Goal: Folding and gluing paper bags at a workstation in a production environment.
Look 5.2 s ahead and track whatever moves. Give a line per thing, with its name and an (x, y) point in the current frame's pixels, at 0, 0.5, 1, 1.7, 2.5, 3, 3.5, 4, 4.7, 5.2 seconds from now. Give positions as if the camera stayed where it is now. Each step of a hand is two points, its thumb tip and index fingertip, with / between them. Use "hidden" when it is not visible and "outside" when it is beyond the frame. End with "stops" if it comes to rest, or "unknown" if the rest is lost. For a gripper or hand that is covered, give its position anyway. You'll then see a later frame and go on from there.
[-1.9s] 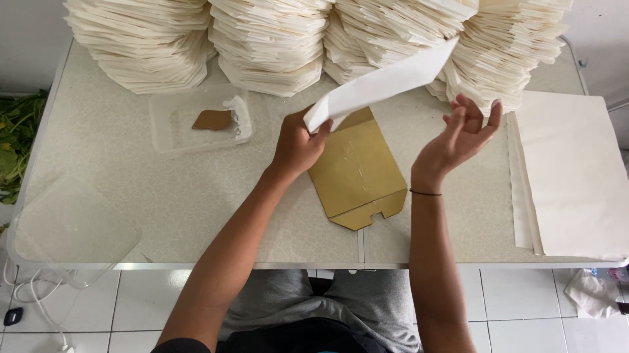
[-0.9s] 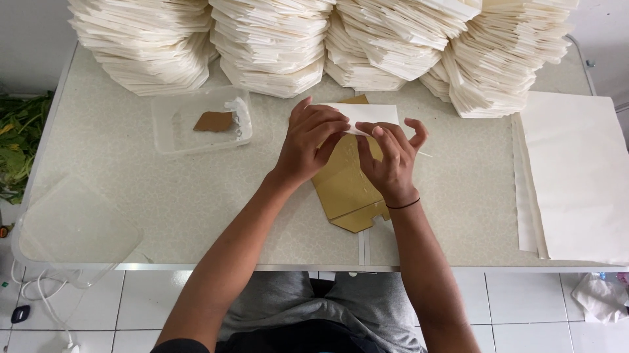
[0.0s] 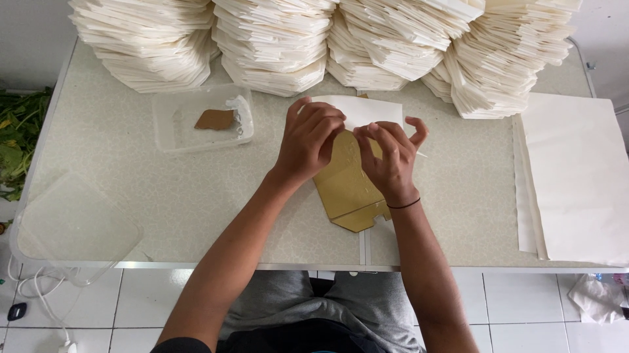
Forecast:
folded white paper bag: (364, 113) (354, 105) (344, 77) (371, 105) (365, 117) (364, 116) (369, 118) stops
left hand: (341, 124)/(344, 129) (301, 98)/(307, 99) (257, 83)/(259, 82) (322, 124)/(333, 95) (354, 138)/(354, 135) (351, 134)/(352, 137) (343, 126)/(344, 128) (343, 127)/(345, 128) (349, 135)/(351, 133) (340, 125)/(341, 126)
right hand: (358, 129)/(369, 122) (412, 111)/(424, 104) (391, 129)/(404, 123) (385, 125)/(378, 115) (362, 134)/(373, 130) (361, 134)/(371, 132) (367, 133)/(384, 132) (365, 135)/(381, 137) (353, 136)/(360, 132) (366, 144)/(376, 148)

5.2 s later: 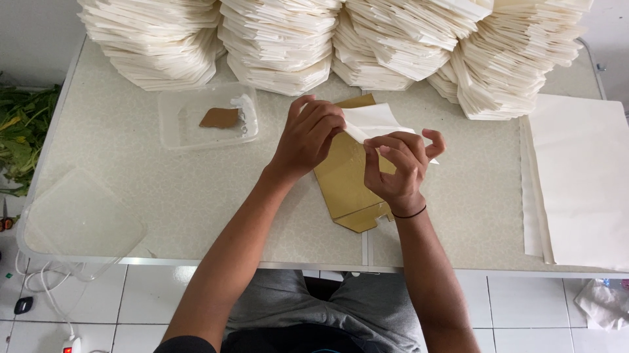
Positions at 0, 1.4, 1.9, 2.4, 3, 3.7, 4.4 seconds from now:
left hand: (344, 124)/(345, 125) (335, 122)/(333, 124) (351, 132)/(350, 134) (351, 134)/(351, 138) (352, 139)/(350, 140) (343, 129)/(346, 134) (303, 95)/(309, 100)
right hand: (370, 143)/(380, 148) (388, 130)/(401, 125) (376, 135)/(387, 139) (367, 140)/(376, 145) (373, 146)/(397, 147) (388, 147)/(402, 158) (425, 140)/(444, 155)

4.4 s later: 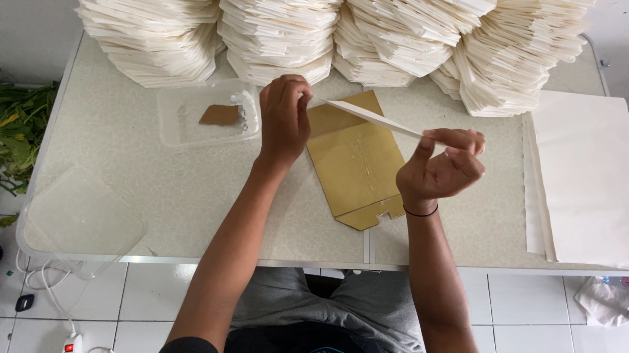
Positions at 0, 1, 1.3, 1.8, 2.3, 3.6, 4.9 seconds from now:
folded white paper bag: (369, 116) (344, 65) (341, 61) (408, 70) outside outside hidden
left hand: (304, 92)/(310, 97) (325, 123)/(337, 114) (322, 116)/(334, 96) (329, 103)/(332, 88) (344, 128)/(349, 115) (343, 131)/(350, 124) (336, 120)/(344, 113)
right hand: (429, 138)/(448, 152) (331, 156)/(329, 160) (361, 127)/(358, 117) (449, 114)/(461, 96) outside outside (344, 79)/(360, 27)

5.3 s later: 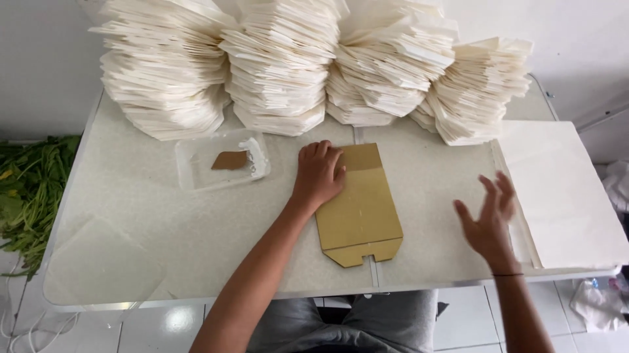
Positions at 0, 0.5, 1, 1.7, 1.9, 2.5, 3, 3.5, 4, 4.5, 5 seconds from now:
gold cardboard template: (358, 204) (358, 204) (358, 204) (358, 204) (358, 204) (358, 204) (356, 207) (359, 193) (350, 189) (360, 211) (366, 218)
flat white paper sheet: (558, 193) (558, 193) (568, 188) (558, 194) (558, 193) (564, 196) (489, 220) (441, 246) (405, 231) (358, 235) (368, 234)
left hand: (342, 168)/(340, 154) (337, 156)/(336, 158) (338, 153)/(342, 155) (334, 154)/(340, 155) (335, 154)/(339, 155) (340, 152)/(328, 155) (339, 148)/(328, 151) (317, 132)/(322, 152) (317, 127)/(322, 149) (341, 147)/(330, 164) (370, 154)/(371, 149)
right hand: (457, 205)/(479, 180) (533, 225)/(558, 215) (541, 234)/(554, 223) (536, 240)/(552, 229) (547, 239)/(559, 226) (560, 237)/(581, 230) (473, 249)/(465, 212) (416, 262)/(429, 232) (401, 258)/(415, 224) (415, 258)/(416, 222) (420, 252)/(414, 223)

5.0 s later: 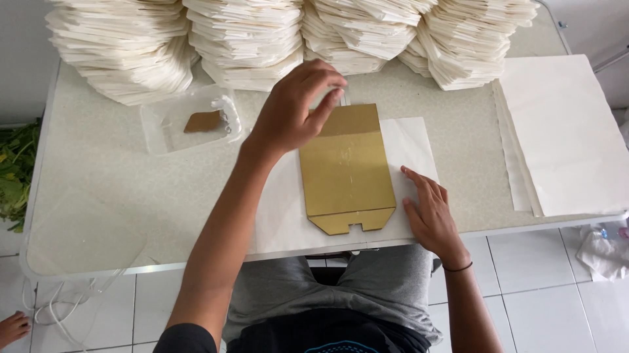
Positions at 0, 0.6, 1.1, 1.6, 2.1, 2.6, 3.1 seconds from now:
left hand: (339, 92)/(342, 87) (357, 256)/(354, 259) (369, 287)/(344, 283) (363, 295)/(344, 293) (324, 225)/(315, 224) (313, 208)/(311, 186) (321, 219)/(311, 182)
right hand: (409, 201)/(403, 171) (405, 208)/(424, 182) (382, 280)/(384, 236) (372, 279)/(370, 233) (376, 236)/(387, 210) (359, 252)/(355, 249) (366, 258)/(369, 244)

